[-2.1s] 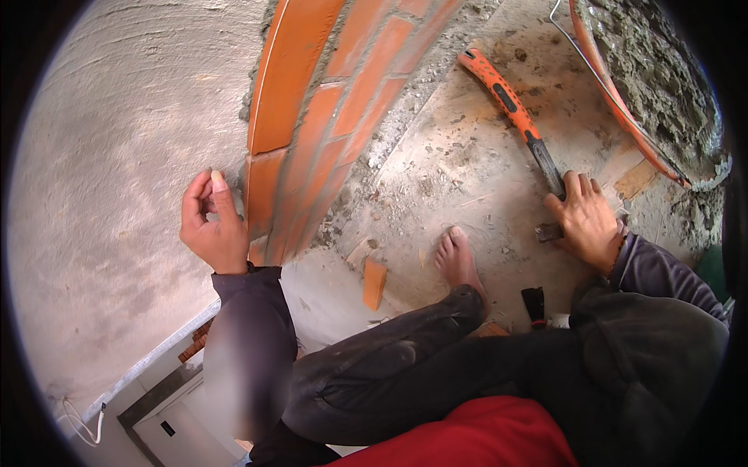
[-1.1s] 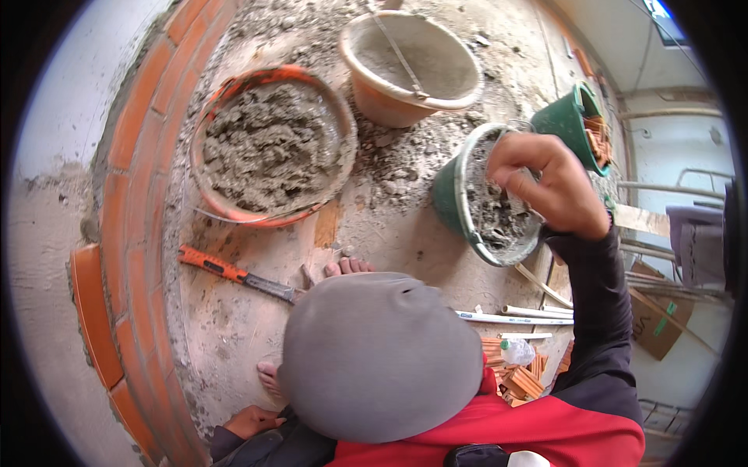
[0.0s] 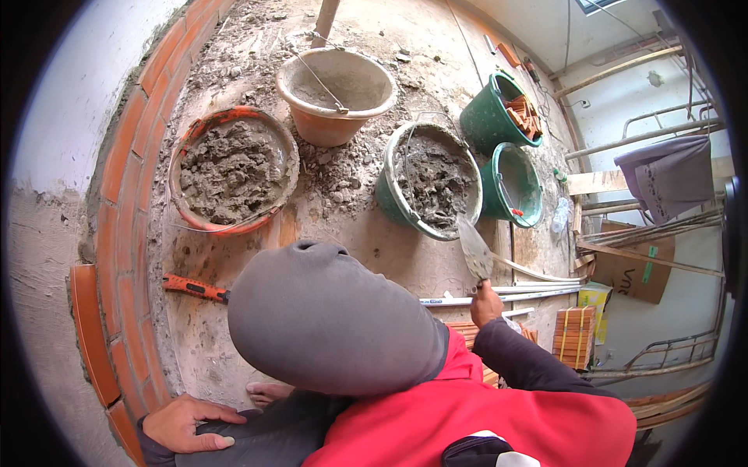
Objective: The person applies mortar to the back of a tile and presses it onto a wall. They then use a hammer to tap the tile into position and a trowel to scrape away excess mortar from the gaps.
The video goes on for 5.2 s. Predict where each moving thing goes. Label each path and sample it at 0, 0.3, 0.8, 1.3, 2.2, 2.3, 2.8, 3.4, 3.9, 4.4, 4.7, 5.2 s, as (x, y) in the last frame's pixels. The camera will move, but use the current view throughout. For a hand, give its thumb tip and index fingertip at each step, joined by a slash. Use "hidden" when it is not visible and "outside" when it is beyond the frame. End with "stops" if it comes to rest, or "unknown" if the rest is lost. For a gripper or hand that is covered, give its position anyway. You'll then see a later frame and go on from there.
steel trowel with wooden handle: (476, 253) (497, 227) (457, 85) (160, 350) (131, 301) (130, 286) (143, 317) (132, 347) (167, 224) (311, 156) (320, 168) (362, 192)
left hand: (232, 445)/(241, 420) (227, 453)/(236, 429) (250, 402)/(263, 391) (285, 375)/(277, 371) (288, 382)/(279, 377) (288, 382)/(279, 376) (286, 382)/(276, 376) (282, 382)/(272, 376) (283, 383)/(274, 378) (251, 404)/(244, 394) (218, 423)/(227, 408) (173, 459)/(193, 431)
right hand: (479, 294)/(482, 286) (496, 287)/(496, 281) (417, 228)/(414, 215) (166, 312)/(163, 298) (129, 260)/(133, 241) (129, 244)/(133, 225) (144, 271)/(141, 255) (135, 303)/(133, 288) (222, 194)/(219, 179) (346, 222)/(342, 197) (339, 220)/(339, 213) (319, 268)/(322, 267)

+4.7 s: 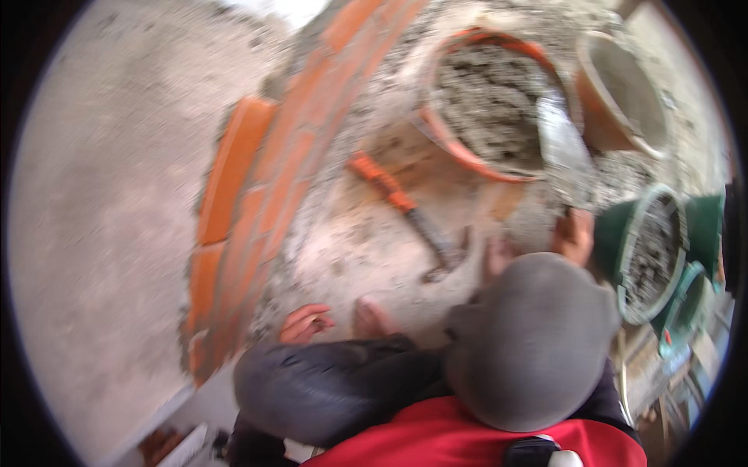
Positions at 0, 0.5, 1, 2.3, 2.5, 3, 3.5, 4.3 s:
steel trowel with wooden handle: (567, 158) (592, 214) (573, 216) (568, 107) (569, 112) (557, 117) (467, 155) (269, 215)
left hand: (310, 321)/(328, 309) (241, 339)/(283, 321) (339, 379)/(326, 323) (401, 415)/(409, 363) (406, 411)/(412, 359) (434, 410)/(432, 353) (449, 436)/(449, 389) outside/(401, 461)
right hand: (554, 220)/(558, 213) (511, 251)/(513, 250) (579, 276)/(577, 288) (624, 106)/(630, 116) (623, 108)/(632, 119) (621, 129)/(621, 117) (554, 155)/(557, 138) (265, 175)/(266, 163)

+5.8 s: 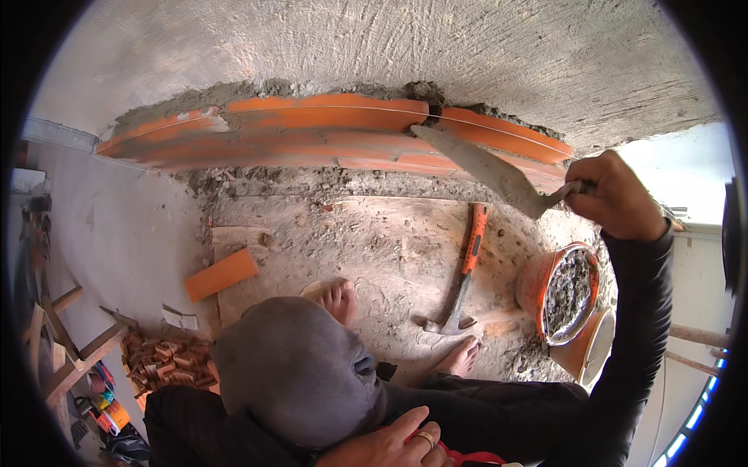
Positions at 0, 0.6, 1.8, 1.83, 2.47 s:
steel trowel with wooden handle: (493, 174) (463, 172) (448, 184) (448, 176) (464, 151)
left hand: outside/(430, 461) outside/(435, 461) outside/(450, 459) outside/(451, 458) outside/(426, 443)
right hand: (571, 201)/(572, 196) (529, 197)/(530, 192) (498, 238)/(502, 221) (491, 236)/(496, 219) (501, 214)/(512, 208)

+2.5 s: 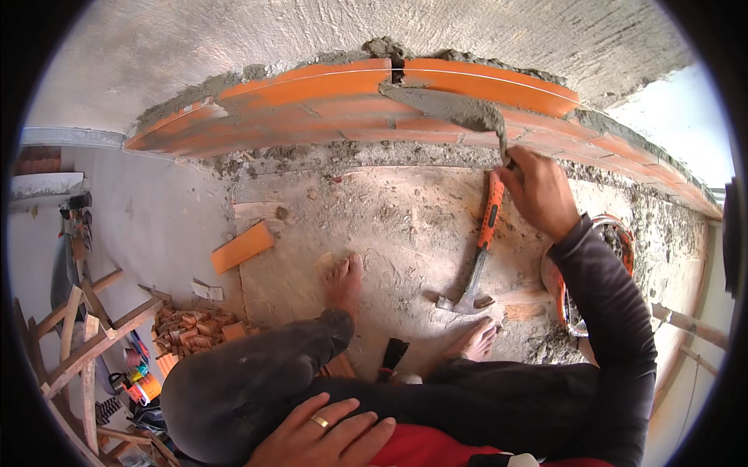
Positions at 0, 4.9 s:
steel trowel with wooden handle: (458, 111) (471, 77)
right hand: (507, 177)/(519, 171) (579, 111)/(576, 114)

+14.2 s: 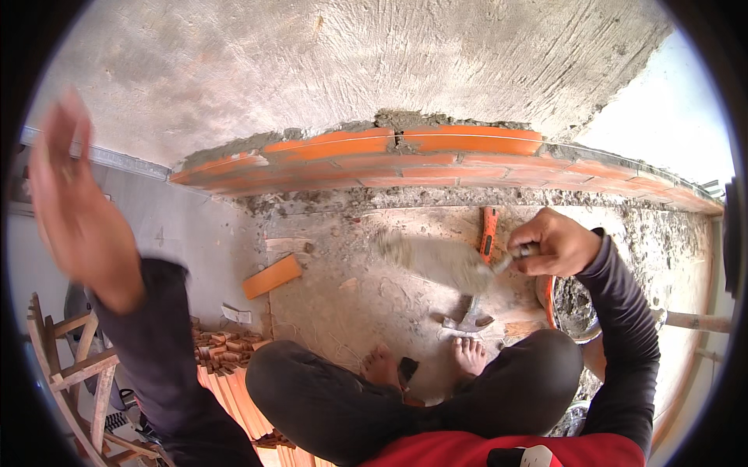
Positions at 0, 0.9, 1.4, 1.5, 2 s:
steel trowel with wooden handle: (446, 263) (445, 174) (444, 168) (447, 169) (429, 289)
left hand: (39, 172)/(38, 135) (365, 419)/(364, 380) stops
right hand: (519, 267)/(514, 258) (500, 190)/(502, 185) (499, 196)/(504, 190) (500, 200)/(504, 193) (491, 285)/(493, 279)

